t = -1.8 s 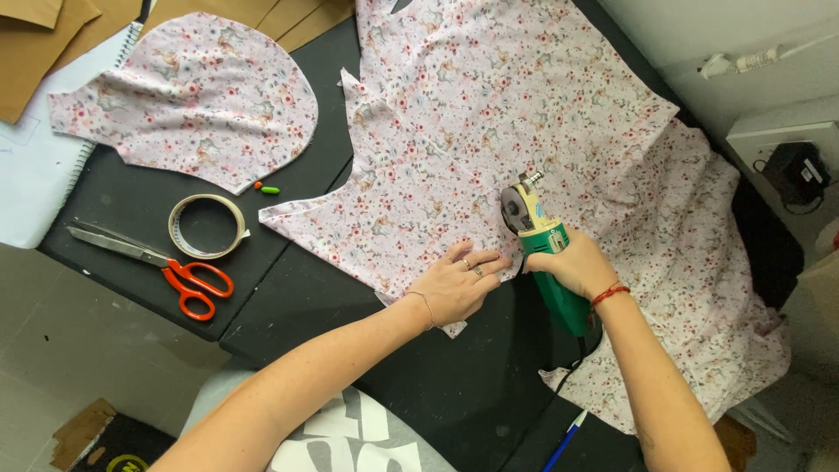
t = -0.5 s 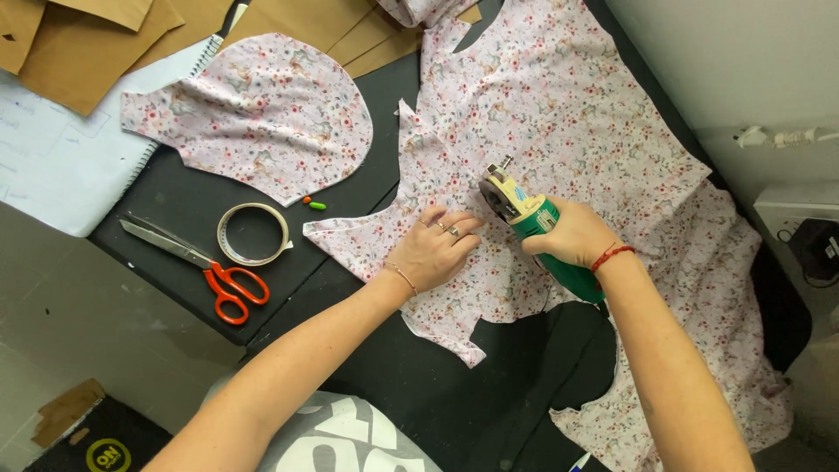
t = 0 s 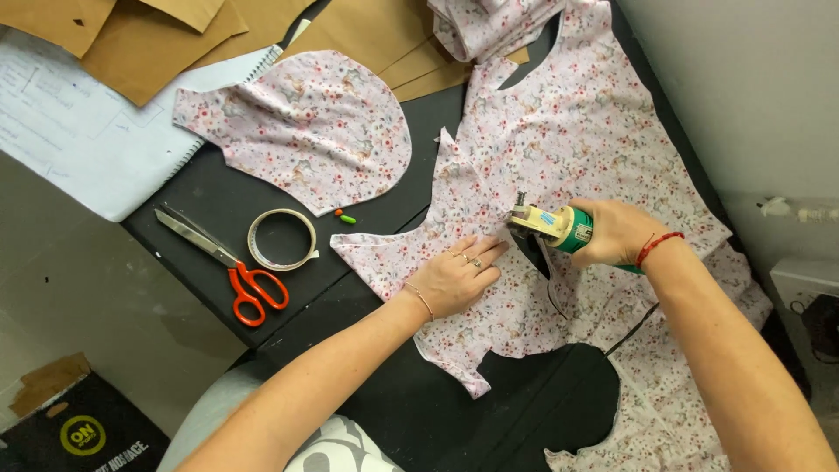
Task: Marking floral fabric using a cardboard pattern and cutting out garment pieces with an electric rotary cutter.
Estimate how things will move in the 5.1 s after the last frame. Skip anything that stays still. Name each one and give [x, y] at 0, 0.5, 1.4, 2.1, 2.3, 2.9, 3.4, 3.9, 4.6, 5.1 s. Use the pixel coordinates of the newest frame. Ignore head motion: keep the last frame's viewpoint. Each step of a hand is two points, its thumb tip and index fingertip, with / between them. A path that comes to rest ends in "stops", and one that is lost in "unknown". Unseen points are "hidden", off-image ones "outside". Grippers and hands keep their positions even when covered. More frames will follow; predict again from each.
green electric rotary cutter: [570, 231] [552, 226] [513, 223] [498, 262] [542, 390] [526, 410] [500, 384] [472, 390] [434, 375] [402, 355]
small floral fabric scrap: hidden hidden hidden hidden [459, 384] [452, 397] [449, 399] [434, 414] [423, 383] [423, 383]
left hand: [494, 275]/[494, 273] [491, 275]/[494, 274] [493, 274]/[494, 274] [484, 294]/[496, 281] [441, 399]/[471, 372] [434, 419]/[458, 405] [435, 420]/[457, 405] [422, 423]/[440, 415] [364, 299]/[367, 298] [379, 281]/[364, 276]
right hand: [576, 266]/[562, 221] [566, 262]/[546, 222] [529, 258]/[511, 216] [480, 305]/[497, 260] [529, 421]/[537, 378] [511, 443]/[525, 397] [495, 425]/[500, 371] [452, 422]/[473, 378] [401, 395]/[436, 363] [369, 356]/[403, 343]

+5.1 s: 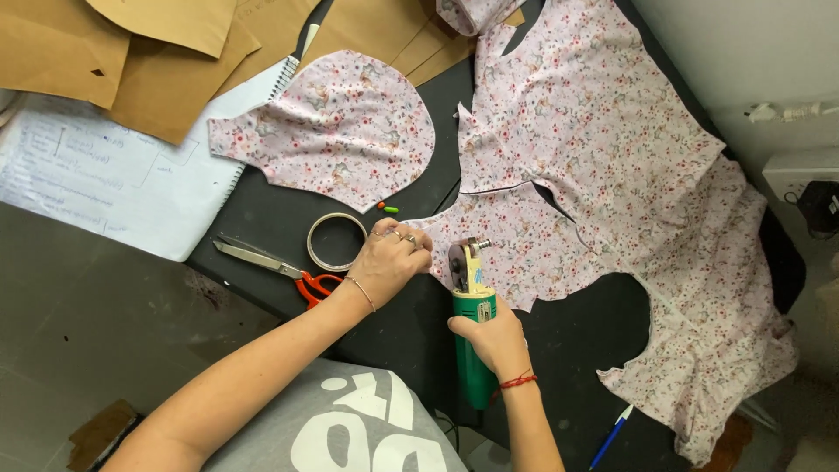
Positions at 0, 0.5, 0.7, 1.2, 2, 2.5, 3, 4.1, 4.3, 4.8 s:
green electric rotary cutter: [475, 319] [453, 295] [450, 283] [458, 265] [515, 357] [534, 370] [563, 429] [519, 437] [526, 434] [521, 444]
rounded floral fabric piece: [518, 243] [518, 243] [518, 243] [518, 243] [518, 243] [518, 243] [526, 265] [509, 307] stops
curved floral fabric offcut: [426, 243] [428, 239] [429, 242] [427, 233] [235, 322] [146, 360] hidden hidden hidden hidden
left hand: [437, 259]/[422, 258] [425, 266]/[416, 257] [417, 264]/[409, 255] [409, 257]/[403, 252] [105, 373]/[83, 372] [111, 380]/[89, 369] [461, 321]/[479, 306] [497, 382]/[495, 374] stops
right hand: [448, 326]/[470, 309] [424, 270]/[450, 277] [433, 245]/[458, 265] [453, 223]/[460, 249] [502, 353]/[504, 345] [521, 367]/[526, 353] [553, 419]/[562, 407] [518, 420]/[512, 416] [517, 413]/[522, 413] [516, 429]/[514, 426]

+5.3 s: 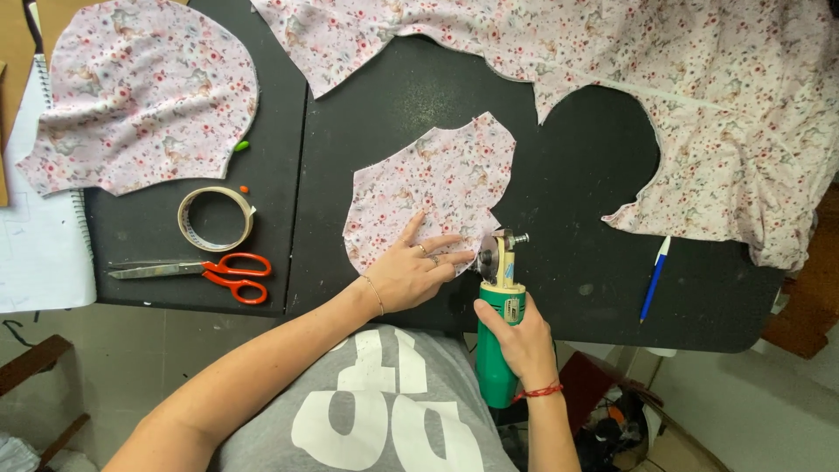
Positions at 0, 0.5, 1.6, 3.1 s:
green electric rotary cutter: [499, 316] [508, 291] [511, 250] [512, 190]
rounded floral fabric piece: [427, 191] [430, 191] [423, 201] [420, 213]
left hand: [445, 275]/[440, 276] [443, 273]/[447, 272] [460, 221]/[454, 217] [468, 164]/[494, 133]
right hand: [481, 303]/[493, 301] [475, 281]/[506, 278] [478, 237]/[509, 236] [491, 159]/[513, 180]

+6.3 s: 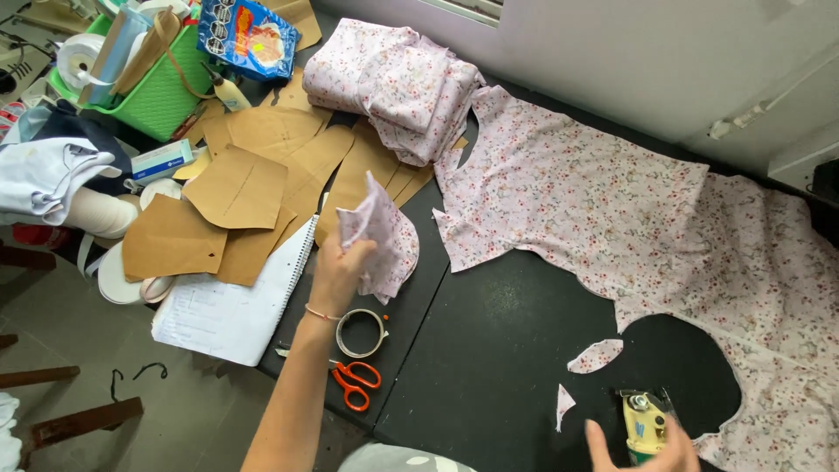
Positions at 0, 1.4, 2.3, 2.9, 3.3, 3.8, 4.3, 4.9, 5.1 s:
green electric rotary cutter: [646, 435] [664, 462] [664, 462] [664, 462] [664, 462] [664, 462] [664, 462] [662, 452] [681, 455]
large floral fabric sheet: [649, 236] [649, 236] [649, 236] [649, 236] [649, 236] [649, 236] [649, 236] [687, 245] [678, 245]
rounded floral fabric piece: [400, 256] [733, 432] [654, 345] [509, 338] [508, 334] [408, 108] hidden hidden hidden
rounded floral fabric piece: [367, 233] [493, 316] [458, 338] [472, 313] [481, 315] [410, 109] hidden hidden hidden
leaf-shaped floral fabric scrap: [595, 355] [595, 355] [595, 355] [595, 355] [595, 355] [595, 355] [604, 357] [561, 377] [561, 377]
left hand: [375, 247]/[375, 242] [534, 359]/[516, 333] [435, 380]/[433, 373] [465, 352]/[475, 320] [491, 328]/[474, 311] [428, 123]/[405, 122] [591, 369]/[586, 348] [624, 320]/[631, 300] [627, 313]/[621, 295]
right hand: [576, 411]/[643, 396] [787, 461]/[755, 431] [656, 370]/[639, 350] [535, 342]/[542, 316] [548, 368]/[548, 350] [579, 399]/[583, 379] [561, 404]/[564, 407] [637, 465]/[689, 457] [664, 470]/[693, 461]

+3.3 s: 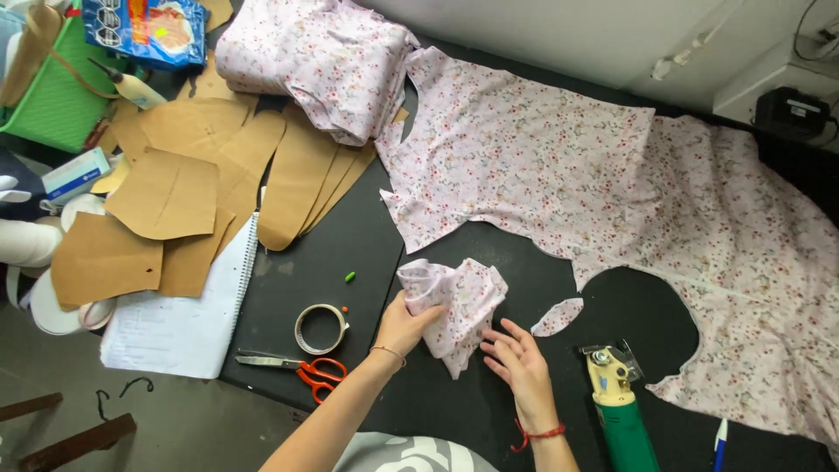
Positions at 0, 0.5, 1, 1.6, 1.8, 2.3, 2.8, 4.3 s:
green electric rotary cutter: [620, 412] [620, 412] [620, 412] [620, 403] [638, 403] [683, 365] [659, 390] outside
large floral fabric sheet: [616, 203] [616, 203] [616, 203] [637, 198] stops
rounded floral fabric piece: [461, 311] [332, 84] hidden hidden hidden hidden hidden hidden
rounded floral fabric piece: [433, 295] [330, 85] hidden hidden hidden hidden hidden hidden
leaf-shaped floral fabric scrap: [557, 317] [557, 317] [563, 318] [522, 343] [522, 343] [522, 343] [522, 343] outside
long floral fabric strip: hidden hidden hidden [520, 230] [519, 232] [511, 247] [417, 334] outside
left hand: [442, 307]/[427, 291] [351, 99]/[329, 100] [552, 332]/[545, 312] [579, 280]/[584, 259] [584, 272]/[577, 255] [598, 272]/[583, 273] [500, 423]/[491, 425] outside
right hand: [501, 340]/[503, 321] [535, 365]/[540, 344] [522, 371]/[526, 373] [597, 418]/[645, 405] [622, 420]/[650, 407] [661, 369]/[677, 356] [633, 398]/[669, 389] outside

